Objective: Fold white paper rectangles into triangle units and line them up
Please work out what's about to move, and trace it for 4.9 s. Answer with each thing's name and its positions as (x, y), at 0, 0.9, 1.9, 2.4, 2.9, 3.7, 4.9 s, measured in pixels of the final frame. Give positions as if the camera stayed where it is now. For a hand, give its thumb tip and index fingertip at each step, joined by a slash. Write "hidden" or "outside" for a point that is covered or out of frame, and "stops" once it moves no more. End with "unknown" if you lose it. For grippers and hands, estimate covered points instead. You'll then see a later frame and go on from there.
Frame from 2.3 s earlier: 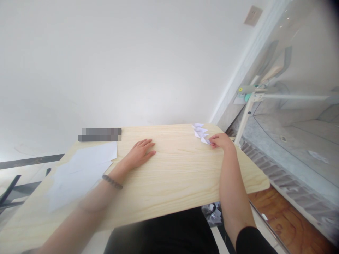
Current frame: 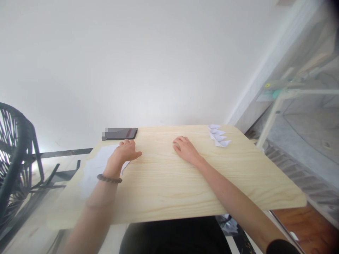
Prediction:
white paper rectangle: (120, 157) (151, 138) (161, 149) (161, 147) (162, 150) (166, 156) (168, 145)
left hand: (140, 152)/(135, 147) (151, 139)/(151, 138) (161, 149)/(160, 140) (161, 147)/(157, 137) (158, 147)/(155, 138) (161, 143)/(161, 139) (164, 144)/(165, 142)

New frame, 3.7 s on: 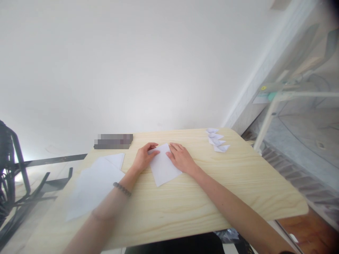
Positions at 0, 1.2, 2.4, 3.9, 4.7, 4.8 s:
white paper rectangle: (164, 164) (165, 153) (165, 157) stops
left hand: (158, 151)/(158, 145) (161, 153)/(162, 149) stops

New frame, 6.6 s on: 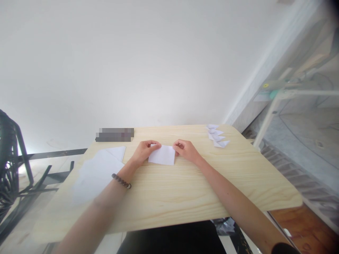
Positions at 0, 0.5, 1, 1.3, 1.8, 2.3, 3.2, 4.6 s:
white paper rectangle: (162, 155) (162, 156) (166, 156) (170, 152) (170, 154) (166, 156) stops

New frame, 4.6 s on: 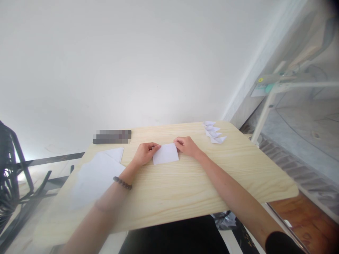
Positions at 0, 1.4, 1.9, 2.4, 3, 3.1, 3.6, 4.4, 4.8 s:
right hand: (176, 143)/(174, 146) (176, 141)/(175, 144) (172, 146)/(172, 145) (172, 144)/(170, 146) (176, 141)/(174, 143) (175, 142)/(174, 145) (170, 148)/(169, 151) (170, 149)/(170, 149) (171, 146)/(170, 146)

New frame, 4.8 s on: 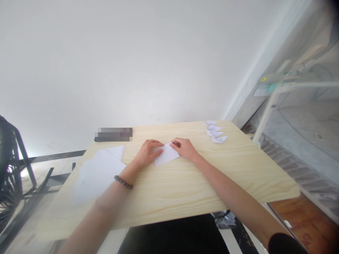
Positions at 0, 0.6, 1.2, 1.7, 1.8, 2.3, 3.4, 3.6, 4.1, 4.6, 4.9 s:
right hand: (172, 145)/(171, 145) (172, 148)/(169, 144) (172, 149)/(166, 145) (172, 150)/(165, 148) (172, 150)/(165, 148) (172, 150)/(165, 148) (172, 150)/(166, 149) (172, 150)/(166, 149) (173, 150)/(166, 150) (170, 149)/(165, 148) (174, 149)/(171, 152)

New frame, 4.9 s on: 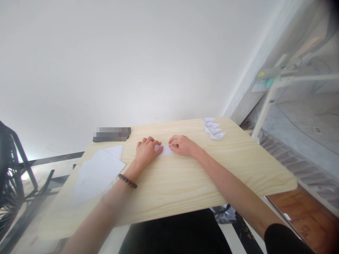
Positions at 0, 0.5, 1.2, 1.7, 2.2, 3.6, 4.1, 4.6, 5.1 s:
white paper rectangle: (165, 150) (163, 152) (162, 157) (163, 159) (165, 157) (163, 157) (162, 157) (164, 160) (165, 158)
left hand: (162, 147)/(161, 144) (162, 147)/(162, 144) (163, 148)/(163, 148) (164, 149)/(164, 149) stops

